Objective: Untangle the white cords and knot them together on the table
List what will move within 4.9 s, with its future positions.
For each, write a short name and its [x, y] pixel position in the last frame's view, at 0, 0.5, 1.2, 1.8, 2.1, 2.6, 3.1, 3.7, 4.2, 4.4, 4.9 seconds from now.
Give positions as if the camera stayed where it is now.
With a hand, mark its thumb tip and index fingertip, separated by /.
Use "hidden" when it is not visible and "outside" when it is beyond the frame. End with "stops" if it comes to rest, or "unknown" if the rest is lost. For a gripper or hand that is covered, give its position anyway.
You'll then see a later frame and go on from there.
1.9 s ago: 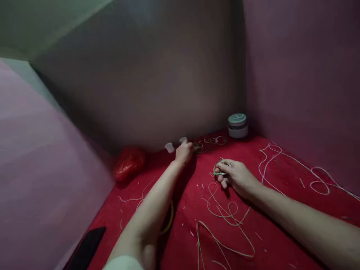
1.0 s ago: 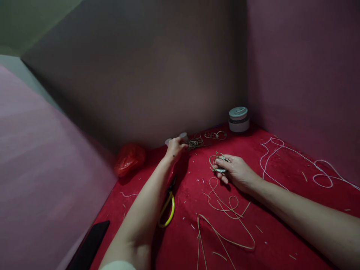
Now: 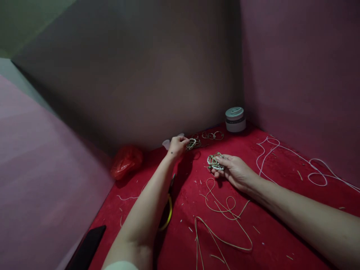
left hand: [190, 141]/[190, 145] [192, 143]/[193, 143] [206, 150]/[206, 152] [196, 146]/[196, 146] [190, 137]/[189, 139] [195, 147]/[197, 144] [194, 142]/[192, 145] [215, 162]/[213, 164] [190, 149]/[186, 149] [189, 149]/[186, 150] [202, 154]/[201, 156]

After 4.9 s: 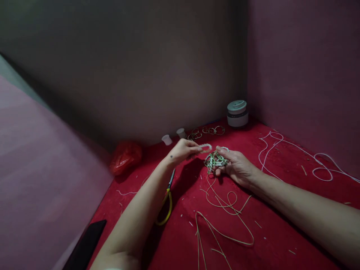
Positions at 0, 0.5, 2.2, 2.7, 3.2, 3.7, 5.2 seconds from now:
bunch of green and white knotted cord loops: [215, 160] [214, 162] [212, 161] [212, 157] [190, 146] stops
left hand: [202, 149]/[201, 150] [191, 144]/[189, 147] [201, 133]/[199, 136] [209, 169]/[207, 153] [179, 154]/[180, 148] [168, 183]/[171, 176] [199, 215]/[202, 212]
right hand: [216, 149]/[215, 156] [212, 156]/[215, 160] [213, 154]/[215, 158] [206, 159]/[207, 156] [196, 137]/[195, 135] [199, 143]/[192, 141] outside/[256, 251]

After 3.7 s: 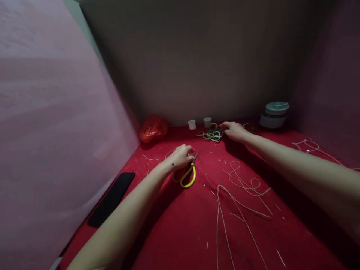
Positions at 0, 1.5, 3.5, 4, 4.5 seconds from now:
long tan cord: [247, 184] [247, 184] hidden hidden [298, 66]
left hand: [193, 157]/[194, 153] [219, 188]/[221, 187] stops
right hand: [225, 132]/[218, 130] [288, 235]/[274, 219] unknown

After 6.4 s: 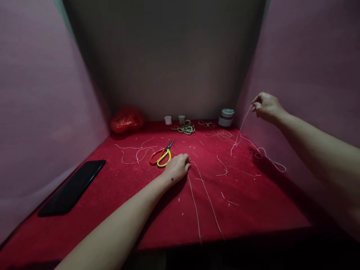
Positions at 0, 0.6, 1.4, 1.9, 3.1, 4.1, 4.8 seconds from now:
white cord: [242, 127] [239, 118] [202, 153] [213, 138] [199, 168] [201, 174] [199, 170]
left hand: [188, 165]/[188, 165] [186, 162]/[187, 161] [189, 153]/[192, 158] [182, 147]/[185, 150] [172, 175]/[169, 180] outside/[191, 258] [200, 257]/outside
right hand: [255, 103]/[253, 105] [252, 91]/[250, 91] [220, 152]/[226, 156] [255, 133]/[257, 138] [224, 176]/[227, 179] [254, 249]/[246, 248] [235, 253]/[235, 261]

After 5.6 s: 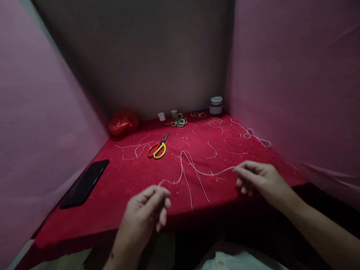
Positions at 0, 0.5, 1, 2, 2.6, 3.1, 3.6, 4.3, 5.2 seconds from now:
white cord: [188, 156] [191, 131] [178, 142] stops
white cord: [251, 134] [251, 134] [246, 135] [202, 122] [187, 149] [185, 157] stops
left hand: [166, 190]/[169, 197] [150, 106]/[153, 107] [142, 131]/[136, 134] [164, 118]/[165, 122] [154, 157]/[154, 162] [175, 208]/[182, 201] [181, 237]/[183, 238] [189, 220]/[190, 229] [192, 227]/[193, 232]
right hand: [234, 170]/[236, 178] [261, 142]/[258, 142] [259, 138]/[260, 142] [233, 131]/[234, 134] [216, 147]/[220, 150] [229, 186]/[227, 187] [244, 214]/[239, 217] [225, 214]/[226, 221] [222, 213]/[229, 227]

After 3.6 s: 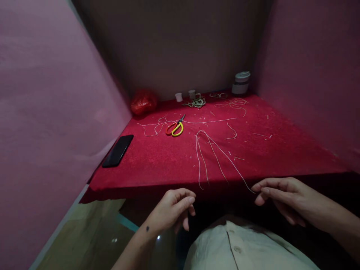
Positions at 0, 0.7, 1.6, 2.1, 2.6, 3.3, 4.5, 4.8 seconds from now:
left hand: [196, 198]/[198, 200] [203, 187]/[204, 194] [206, 193]/[206, 197] [207, 194]/[206, 198] [211, 196]/[211, 193] [216, 204]/[217, 201] [207, 194]/[207, 193] [205, 191]/[205, 197]
right hand: [260, 189]/[253, 192] [240, 187]/[239, 194] [235, 187]/[241, 199] [237, 187]/[240, 196] [229, 190]/[228, 189] [230, 198]/[230, 201] [246, 196]/[244, 187] [239, 187]/[238, 193]

